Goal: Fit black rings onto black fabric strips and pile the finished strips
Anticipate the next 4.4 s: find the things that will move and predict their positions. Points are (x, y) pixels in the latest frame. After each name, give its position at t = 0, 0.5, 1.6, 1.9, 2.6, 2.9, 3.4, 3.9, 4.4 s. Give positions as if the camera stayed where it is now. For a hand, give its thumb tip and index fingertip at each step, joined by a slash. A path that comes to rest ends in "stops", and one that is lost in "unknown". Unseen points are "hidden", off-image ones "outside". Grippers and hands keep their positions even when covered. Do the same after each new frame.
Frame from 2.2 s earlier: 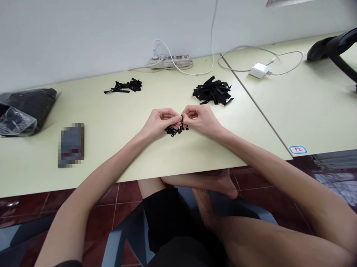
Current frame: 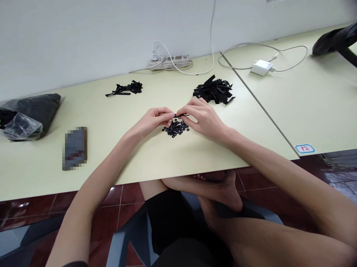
black fabric strip: (180, 116) (176, 119) (218, 75) (219, 82) hidden hidden hidden hidden hidden
black fabric strip: hidden hidden hidden hidden (140, 103) (144, 98) (180, 114) (174, 114) (172, 117)
left hand: (178, 114)/(173, 121) (177, 119)/(172, 124) (141, 102)/(140, 102) (136, 104)/(133, 96) (141, 104)/(140, 103) (144, 98)/(142, 102) (179, 112)/(176, 120) (182, 116)/(178, 119) (183, 117)/(178, 124)
right hand: (182, 115)/(178, 118) (180, 118)/(177, 125) (229, 71)/(223, 71) (219, 79)/(215, 75) (215, 82)/(209, 82) (206, 88)/(199, 91) (183, 107)/(184, 112) (183, 109)/(184, 105) (182, 116)/(184, 119)

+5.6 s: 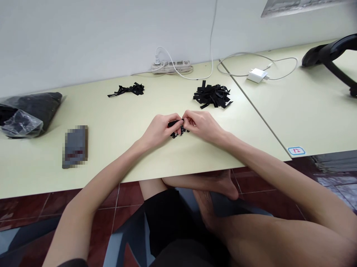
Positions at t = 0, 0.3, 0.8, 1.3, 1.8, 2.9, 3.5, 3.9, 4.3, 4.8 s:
black fabric strip: (176, 122) (176, 121) (175, 119) (169, 110) (173, 117) (184, 102) (224, 86) (224, 87) hidden hidden
left hand: (183, 122)/(182, 129) (186, 122)/(183, 129) (188, 119)/(184, 126) (176, 109)/(174, 115) (181, 118)/(179, 125) (165, 107)/(164, 114) (142, 106)/(142, 102) (146, 97)/(143, 87) (147, 92)/(145, 81) (155, 96)/(152, 91)
right hand: (186, 121)/(187, 124) (186, 122)/(188, 125) (186, 116)/(188, 122) (182, 120)/(179, 124) (181, 116)/(182, 118) (189, 104)/(194, 110) (220, 87)/(219, 85) (222, 89)/(217, 88) (222, 90)/(216, 91) (206, 97)/(201, 101)

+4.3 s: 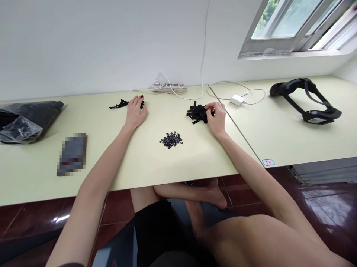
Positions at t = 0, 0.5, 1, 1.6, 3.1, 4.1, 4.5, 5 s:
black fabric strip: hidden (156, 113) (177, 123) (178, 128) (177, 125) (177, 133) (179, 131) (174, 124)
left hand: (147, 108)/(146, 98) (154, 112)/(152, 108) (179, 130)/(172, 115) (179, 132)/(176, 124) (179, 130)/(177, 132) (178, 133)/(178, 136) (181, 133)/(178, 135) (172, 126)/(171, 127)
right hand: (210, 111)/(205, 111) (197, 116)/(193, 119) (180, 130)/(179, 131) (181, 131)/(180, 132) (178, 128)/(180, 132) (180, 131)/(180, 136) (181, 131)/(183, 135) (177, 133)/(178, 137)

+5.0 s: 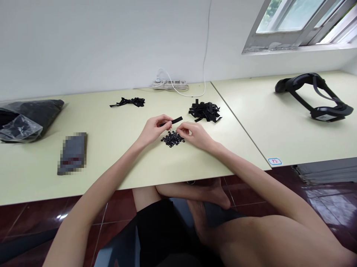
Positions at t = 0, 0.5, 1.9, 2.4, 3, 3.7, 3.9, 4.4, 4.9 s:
black fabric strip: (176, 121) (180, 128) (216, 104) (212, 108) hidden hidden hidden hidden hidden
black fabric strip: hidden hidden hidden hidden (128, 106) (160, 114) (173, 121) (174, 125) (177, 126)
left hand: (174, 123)/(173, 124) (178, 129)/(174, 134) (155, 119)/(155, 121) (141, 110)/(140, 104) (131, 106)/(130, 106) (161, 117)/(154, 110) (177, 127)/(171, 119) (177, 131)/(173, 118) (180, 129)/(178, 126)
right hand: (179, 131)/(180, 135) (177, 130)/(177, 128) (212, 104)/(211, 101) (209, 109)/(206, 104) (210, 109)/(205, 106) (189, 120)/(184, 120) (178, 129)/(177, 127) (179, 128)/(180, 128) (181, 127)/(180, 126)

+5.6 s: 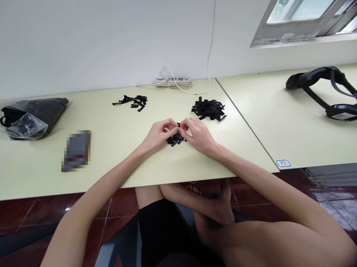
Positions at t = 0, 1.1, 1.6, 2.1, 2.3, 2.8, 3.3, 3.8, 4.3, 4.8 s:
black fabric strip: (179, 125) (180, 131) (175, 121) (176, 123) (179, 128) (175, 131) (175, 126) (220, 103) hidden hidden
left hand: (182, 128)/(178, 131) (183, 132)/(180, 135) (176, 123)/(173, 124) (178, 124)/(175, 127) (179, 126)/(175, 133) (177, 131)/(170, 137) (173, 124)/(165, 129) (157, 113)/(150, 120) (143, 116)/(144, 109) (142, 116)/(146, 112)
right hand: (180, 128)/(182, 132) (183, 131)/(184, 134) (179, 130)/(182, 134) (184, 123)/(181, 121) (178, 133)/(174, 127) (180, 132)/(176, 134) (184, 127)/(180, 129) (220, 102)/(211, 96) (206, 112)/(202, 106) (211, 110)/(209, 105)

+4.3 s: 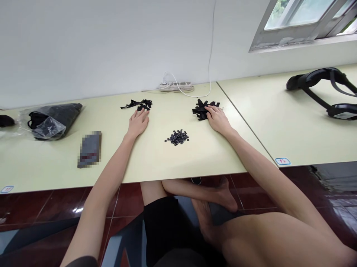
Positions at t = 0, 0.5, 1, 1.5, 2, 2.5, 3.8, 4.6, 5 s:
black fabric strip: hidden (148, 113) (149, 116) (148, 115) (178, 122) (186, 118) (183, 125) (178, 118) (183, 125)
left hand: (148, 118)/(149, 112) (147, 118)/(150, 114) (149, 118)/(148, 115) (149, 116)/(148, 116) (181, 124)/(176, 122) (182, 131)/(180, 128) (184, 131)/(180, 127) (177, 123)/(177, 121) (182, 127)/(178, 125)
right hand: (207, 113)/(203, 107) (212, 111)/(210, 106) (209, 111)/(203, 106) (214, 108)/(211, 98) (180, 129)/(180, 126) (187, 118)/(190, 121) (183, 129)/(183, 131) (182, 131)/(181, 133) (183, 128)/(180, 126)

